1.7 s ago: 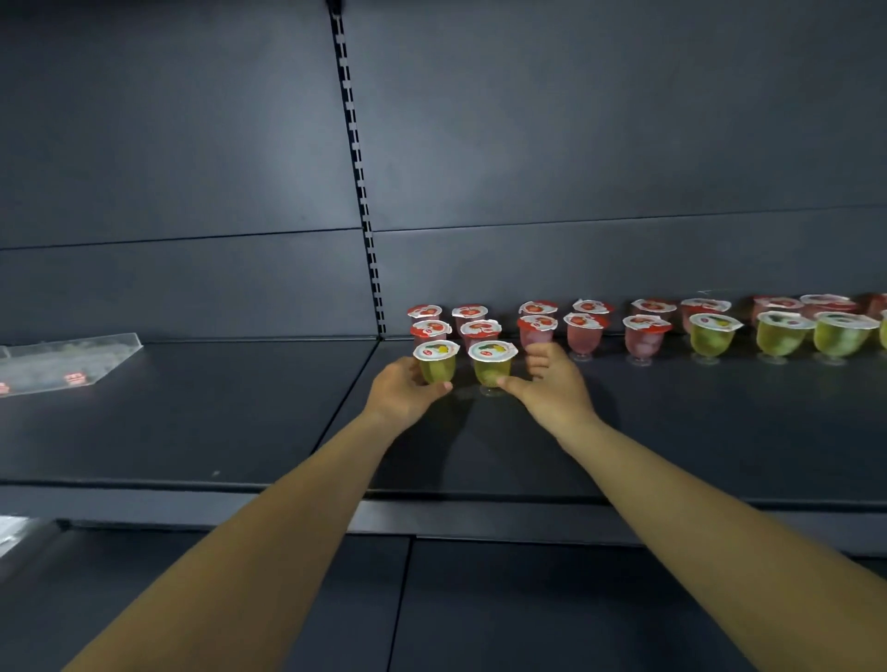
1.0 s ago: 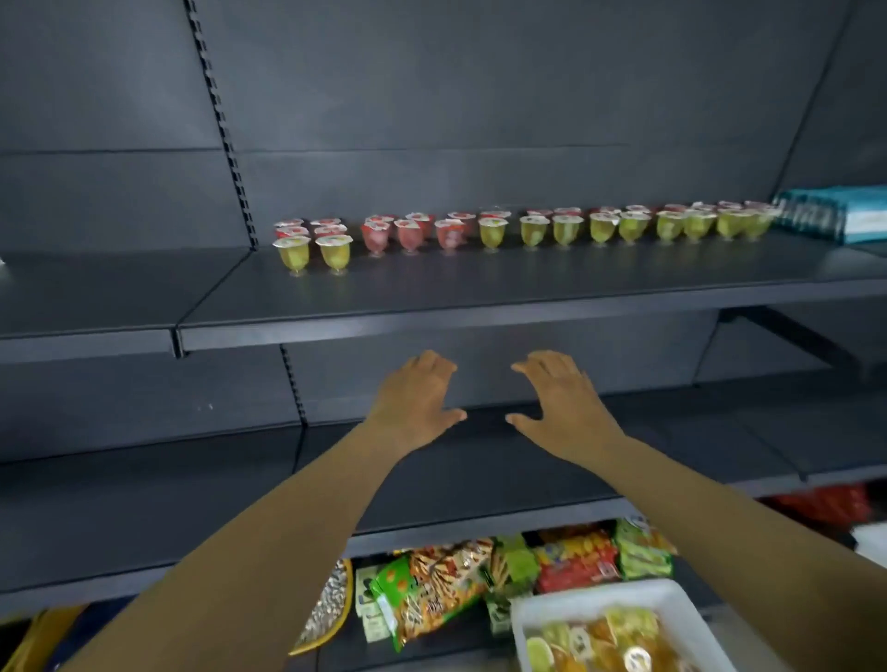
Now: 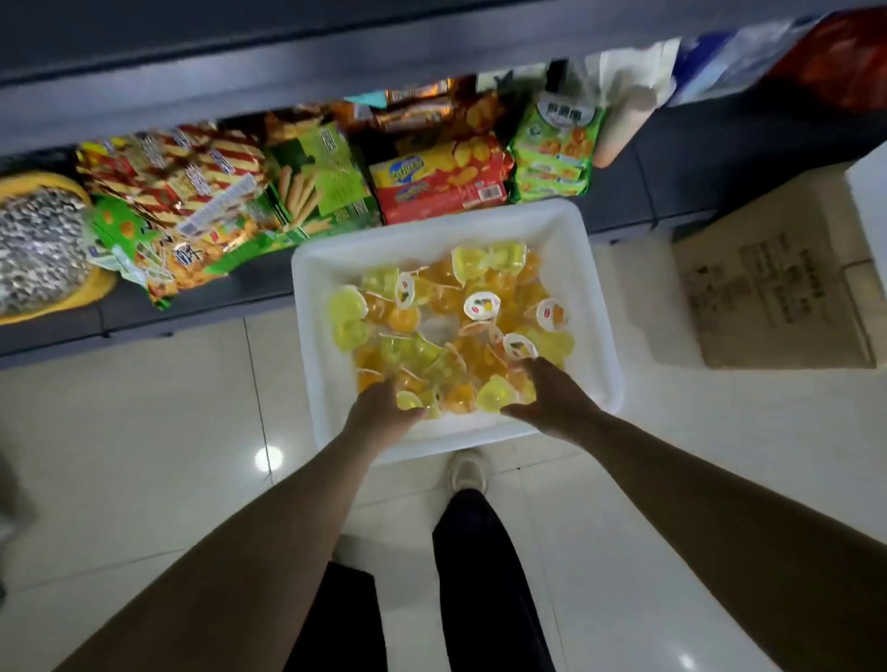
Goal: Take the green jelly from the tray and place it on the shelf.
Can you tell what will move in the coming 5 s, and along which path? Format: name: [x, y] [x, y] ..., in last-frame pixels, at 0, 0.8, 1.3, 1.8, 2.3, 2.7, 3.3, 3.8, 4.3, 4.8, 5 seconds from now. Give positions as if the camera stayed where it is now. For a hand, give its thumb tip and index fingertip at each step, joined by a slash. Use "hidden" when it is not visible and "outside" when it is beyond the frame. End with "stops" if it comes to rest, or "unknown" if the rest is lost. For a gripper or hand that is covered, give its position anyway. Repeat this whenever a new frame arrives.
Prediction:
green jelly cup: [410, 399] [408, 397] [397, 273] hidden hidden hidden hidden hidden hidden hidden hidden
green jelly cup: [496, 394] [485, 382] [492, 235] hidden hidden hidden hidden hidden hidden hidden hidden
left hand: [428, 408]/[403, 389] [424, 401]/[396, 397] [414, 284]/[402, 268] unknown
right hand: [501, 410]/[510, 363] [480, 395]/[471, 366] [503, 244]/[491, 221] unknown

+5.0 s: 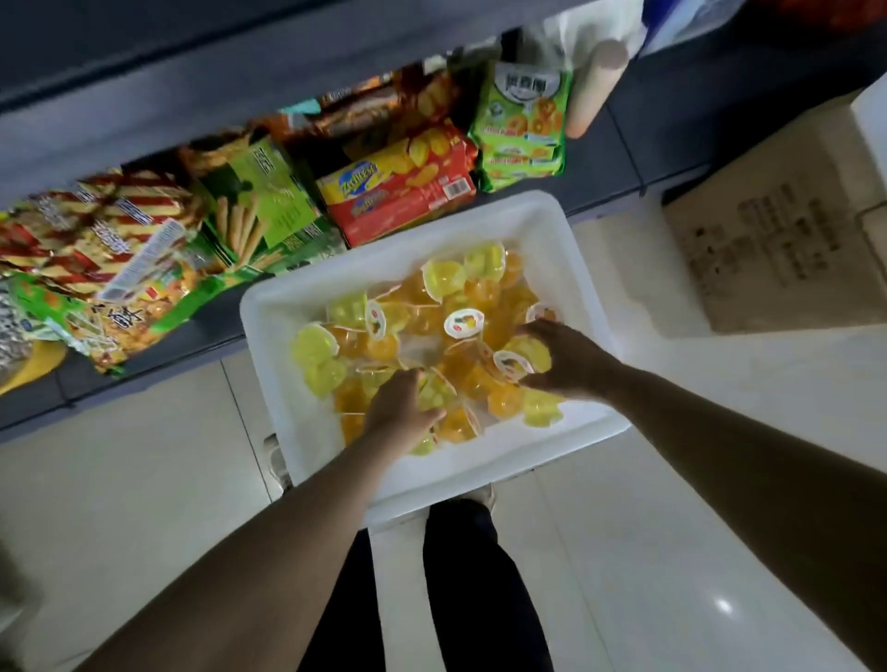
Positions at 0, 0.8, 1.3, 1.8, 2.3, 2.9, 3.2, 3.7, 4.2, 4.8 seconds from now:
green jelly cup: [432, 392] [434, 394] [434, 390] [432, 388] [343, 285] hidden hidden hidden hidden hidden
green jelly cup: [523, 358] [511, 360] [512, 360] [508, 347] [485, 209] hidden hidden hidden hidden hidden
left hand: [445, 406]/[422, 370] [427, 389]/[419, 388] [443, 388]/[431, 383] [438, 385]/[430, 384] [351, 286]/[332, 273] unknown
right hand: [517, 382]/[510, 329] [517, 377]/[491, 337] [514, 382]/[498, 339] [512, 374]/[503, 327] [485, 277]/[472, 198] unknown

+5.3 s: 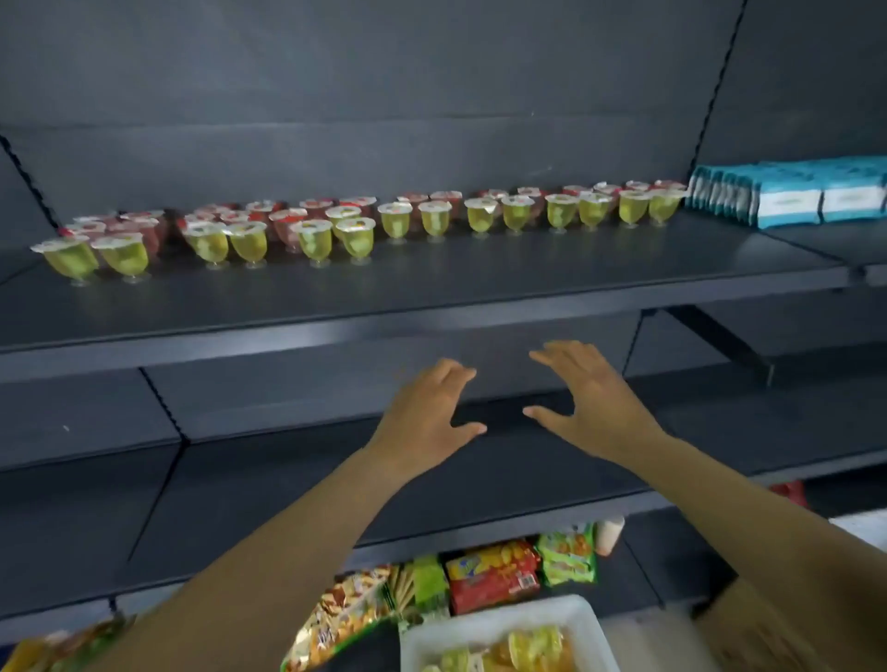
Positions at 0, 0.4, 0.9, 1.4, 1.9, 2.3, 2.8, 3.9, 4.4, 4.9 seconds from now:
green jelly cup: outside outside outside outside [488, 667] [516, 593] [528, 412] [420, 225] [427, 228] [427, 228]
green jelly cup: [525, 653] [525, 653] [525, 653] [523, 655] [526, 652] [556, 582] [589, 371] [465, 223] stops
left hand: [489, 418]/[474, 359] [517, 607]/[502, 559] outside/[477, 650] outside/[483, 656] outside [524, 597]/[517, 593] [534, 427]/[535, 412] [434, 226]/[413, 217] [515, 306]/[494, 266] [530, 572]/[522, 531]
right hand: [524, 409]/[531, 349] [571, 589]/[575, 550] [539, 671]/[545, 632] [521, 667]/[524, 635] [524, 657]/[532, 643] [561, 598]/[554, 585] [589, 389]/[572, 358] [457, 240]/[467, 220] [536, 302]/[551, 259] [588, 565]/[582, 512]

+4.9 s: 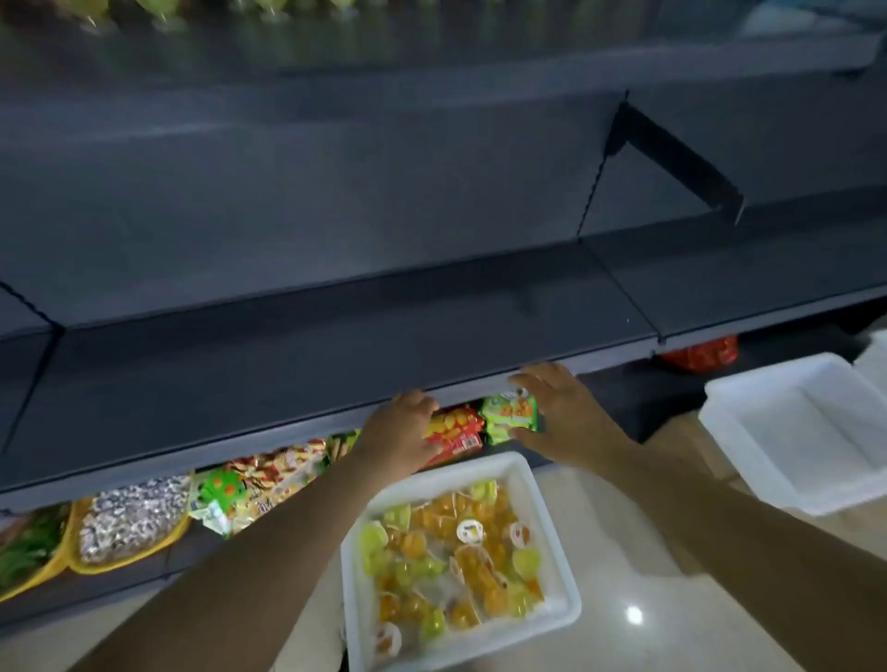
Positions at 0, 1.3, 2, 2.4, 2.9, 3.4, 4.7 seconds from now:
green jelly cup: [373, 536] [380, 537] [388, 530] [422, 490] [446, 372] outside outside
green jelly cup: [484, 492] [481, 492] [486, 486] [482, 487] [528, 370] outside outside
left hand: [444, 438]/[439, 397] [390, 546]/[369, 538] [394, 534]/[374, 529] [423, 495]/[421, 494] [447, 380]/[448, 372] [465, 8]/outside outside
right hand: [506, 427]/[505, 373] [481, 501]/[481, 480] [479, 491]/[487, 477] [483, 477]/[476, 483] [532, 390]/[509, 368] outside outside

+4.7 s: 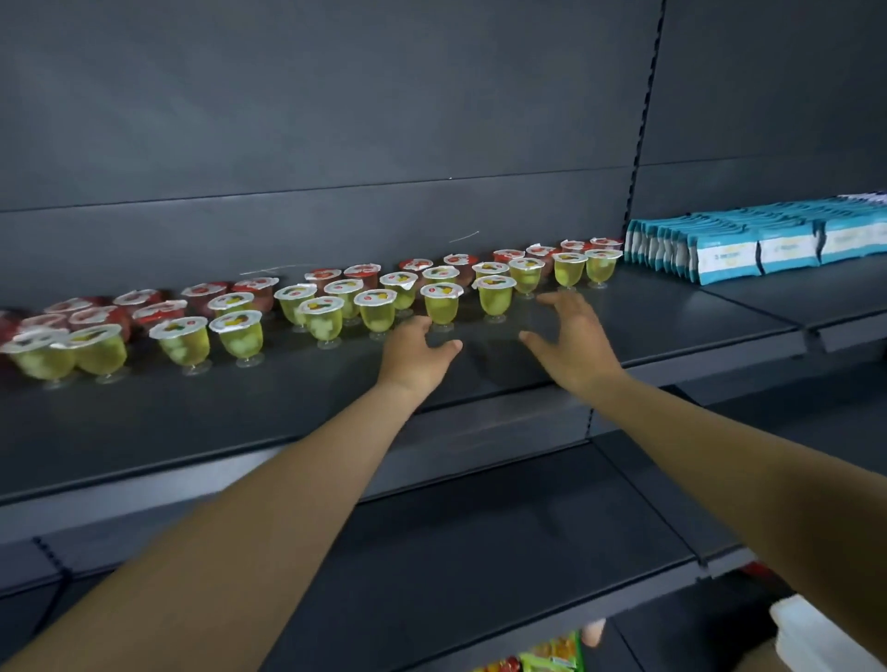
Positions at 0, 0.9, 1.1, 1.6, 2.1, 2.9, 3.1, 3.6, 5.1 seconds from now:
green jelly cup: outside outside outside outside outside outside outside [561, 495] [548, 286]
green jelly cup: outside outside outside outside outside outside outside [626, 453] [580, 281]
left hand: [460, 338]/[435, 318] outside outside outside outside outside outside [571, 517]/[566, 483] [569, 300]/[549, 300]
right hand: [522, 332]/[537, 296] outside outside outside outside outside outside [633, 468]/[619, 434] [604, 292]/[608, 263]

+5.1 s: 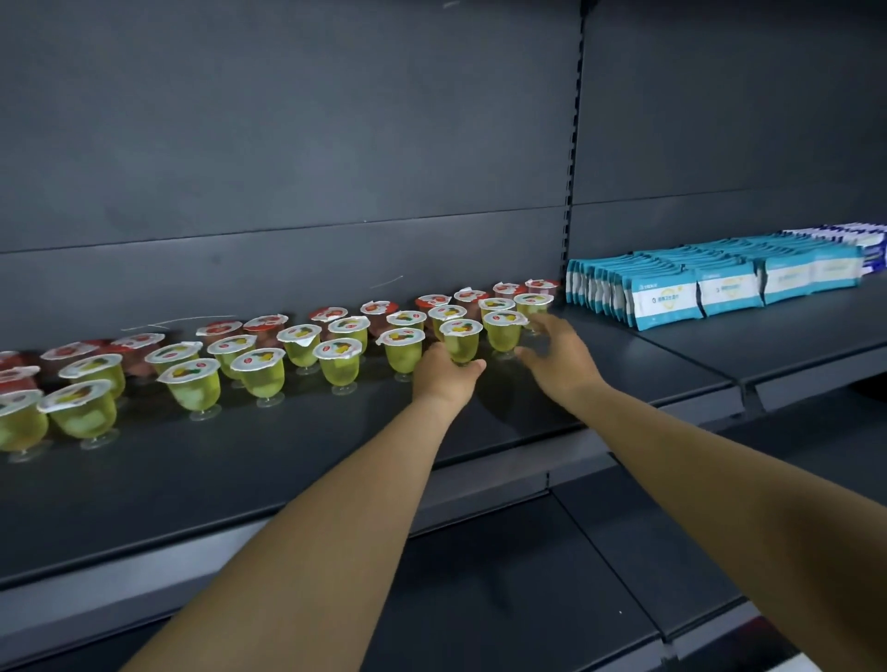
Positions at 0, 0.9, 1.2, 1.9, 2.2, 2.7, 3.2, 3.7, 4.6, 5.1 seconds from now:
green jelly cup: outside outside outside outside outside outside outside outside [599, 363] [550, 325]
green jelly cup: outside outside outside outside outside outside outside outside [666, 354] [598, 316]
left hand: [481, 356]/[464, 355] outside outside outside outside outside outside outside [630, 371]/[606, 356] [567, 322]/[552, 317]
right hand: [518, 347]/[525, 314] outside outside outside outside outside outside outside [654, 382]/[654, 345] [590, 334]/[596, 311]

